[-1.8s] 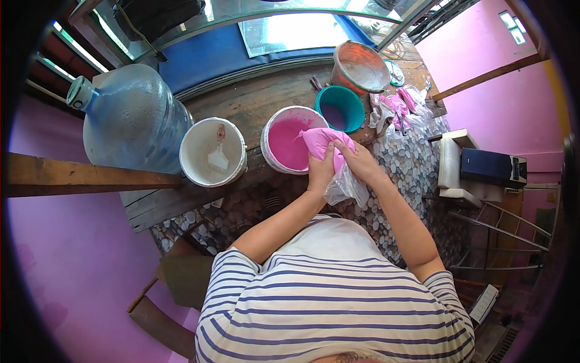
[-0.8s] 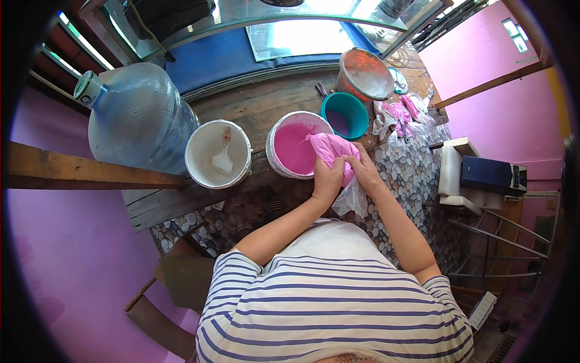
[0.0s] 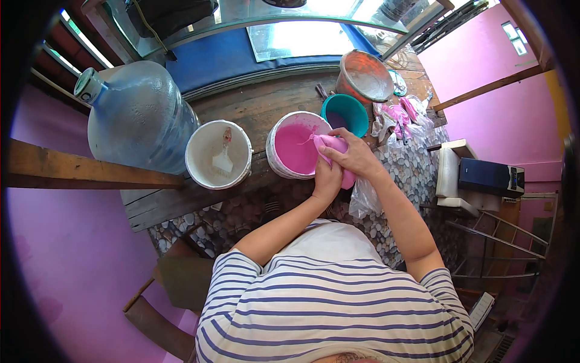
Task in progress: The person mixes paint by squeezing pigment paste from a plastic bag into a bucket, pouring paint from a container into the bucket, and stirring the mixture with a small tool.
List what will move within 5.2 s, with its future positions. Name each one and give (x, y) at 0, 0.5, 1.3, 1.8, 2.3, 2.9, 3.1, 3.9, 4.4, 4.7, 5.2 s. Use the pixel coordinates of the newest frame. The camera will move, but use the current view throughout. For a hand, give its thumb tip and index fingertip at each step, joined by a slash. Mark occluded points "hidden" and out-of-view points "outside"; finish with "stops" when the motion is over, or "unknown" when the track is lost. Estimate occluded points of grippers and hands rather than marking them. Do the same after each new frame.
plastic bag of pink paste: (341, 159) (342, 162) (343, 166) (342, 167) (340, 169) stops
left hand: (336, 152)/(333, 144) (339, 152)/(336, 146) (338, 151)/(332, 144) (339, 153)/(333, 146) (322, 151)/(330, 148) (324, 140)/(335, 148) (323, 141)/(334, 148) (324, 143)/(334, 149) stops
right hand: (322, 150)/(334, 136) (320, 151)/(333, 137) (322, 146)/(327, 139) (326, 146)/(326, 139) (324, 144)/(323, 140) (326, 144)/(327, 144) (326, 146)/(328, 146) (329, 141)/(329, 137) (323, 139)/(328, 138) (325, 138)/(330, 136) (326, 143)/(329, 140)

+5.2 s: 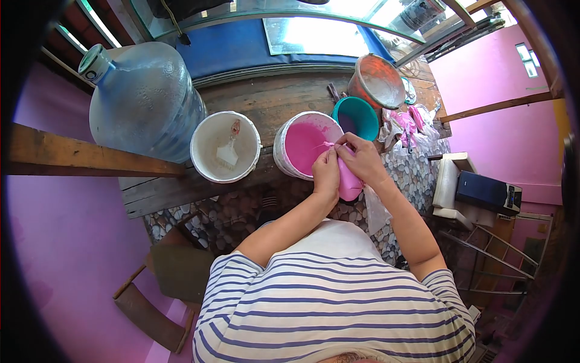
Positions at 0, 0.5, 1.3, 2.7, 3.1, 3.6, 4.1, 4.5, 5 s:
left hand: (331, 148)/(340, 149) (330, 148)/(341, 147) (335, 149)/(344, 153) (334, 148)/(341, 147) (335, 151)/(344, 151) (336, 152)/(343, 152) (339, 153)/(348, 155) stops
right hand: (338, 147)/(341, 144) (338, 149)/(341, 148) (340, 146)/(341, 148) (341, 150)/(336, 150) (342, 154)/(339, 150) (343, 154)/(344, 151) (345, 169)/(355, 157) (346, 170)/(357, 157) (387, 144)/(384, 145)

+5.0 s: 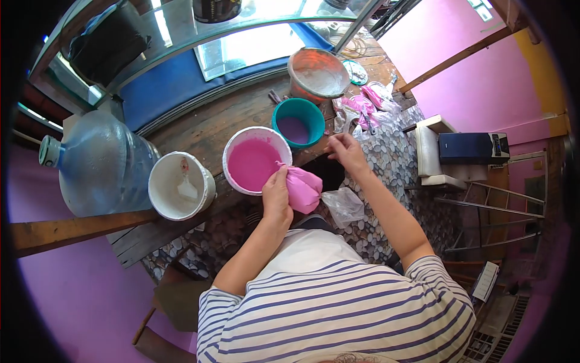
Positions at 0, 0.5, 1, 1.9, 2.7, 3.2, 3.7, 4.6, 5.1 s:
plastic bag of pink paste: (304, 190) (314, 190) (316, 189) (302, 192) (300, 191) (300, 191) (315, 188) (342, 182) (389, 145)
paint-stained putty knife: (367, 118) (367, 118) (368, 111) (290, 147) (284, 140) (290, 137) (296, 135) (365, 95) (428, 136)
left hand: (282, 166)/(290, 166) (293, 170)/(295, 170) (292, 169)/(299, 170) (280, 170)/(289, 172) stops
right hand: (330, 138)/(329, 139) (370, 125)/(375, 119) (368, 122)/(374, 119) (320, 132)/(311, 123) (308, 128)/(301, 121) (314, 125)/(308, 117) (319, 125)/(316, 126) (383, 107)/(376, 108) (431, 151)/(427, 150)

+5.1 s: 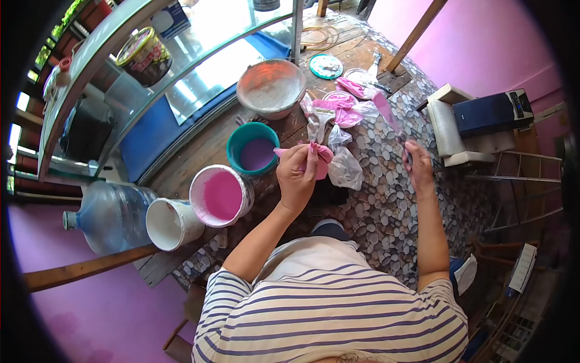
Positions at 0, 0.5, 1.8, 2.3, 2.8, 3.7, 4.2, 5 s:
plastic bag of pink paste: (319, 162) (316, 124) (307, 122) (303, 118) (300, 121) (301, 116) (298, 119) (297, 124)
paint-stained putty knife: (394, 127) (402, 139) (349, 116) stops
left hand: (314, 146)/(315, 149) (309, 115)/(309, 117) (295, 115)/(293, 115) (295, 112)/(291, 111) (288, 113)/(284, 113) (304, 125)/(299, 124) (311, 163)/(306, 163) (303, 192)/(301, 193)
right hand: (407, 144)/(402, 143) (412, 155)/(408, 154) (349, 124)/(356, 121) (350, 127)/(356, 123) (351, 127)/(358, 124) (349, 127)/(358, 124) (315, 116)/(318, 113) (300, 109)/(299, 107)

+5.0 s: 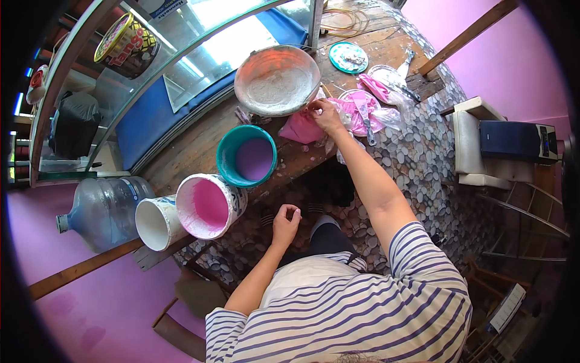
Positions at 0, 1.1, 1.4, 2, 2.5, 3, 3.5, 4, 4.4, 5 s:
left hand: (299, 210)/(296, 210) (304, 184)/(302, 181) (307, 139)/(305, 130) (303, 122)/(301, 122) (297, 121)/(295, 121) (296, 117)/(293, 118) (293, 112)/(288, 110) (295, 112)/(289, 111) (291, 117)/(287, 117) (288, 114)/(283, 115)
right hand: (310, 110)/(309, 106) (322, 122)/(325, 120) (317, 127)/(320, 123) (314, 113)/(316, 110) (308, 123)/(312, 116) (307, 117)/(307, 108) (317, 120)/(319, 113) (343, 136)/(347, 134) (364, 131)/(376, 127) (364, 135)/(377, 130)

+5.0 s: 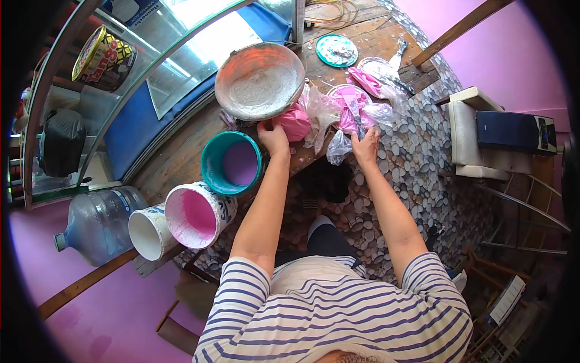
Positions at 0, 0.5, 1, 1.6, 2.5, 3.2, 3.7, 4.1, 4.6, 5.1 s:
teal-rimmed paint tub: (232, 162) (232, 162) (232, 162) (232, 162) (232, 162) (226, 170) (199, 193) (190, 198) (183, 201) (178, 204)
left hand: (273, 115)/(269, 116) (278, 120)/(272, 123) (286, 211)/(288, 210) (185, 258)/(190, 254) (182, 241)/(171, 231) (184, 250)/(172, 243) (181, 241)/(171, 231) (185, 241)/(175, 230) stops
right hand: (354, 132)/(368, 127) (354, 133)/(369, 129) (349, 139)/(356, 139) (255, 181)/(262, 180) (267, 170)/(273, 169) (254, 165)/(258, 150) (225, 182)/(223, 147) (214, 189)/(206, 158) (204, 195)/(192, 166) (199, 201)/(183, 174)

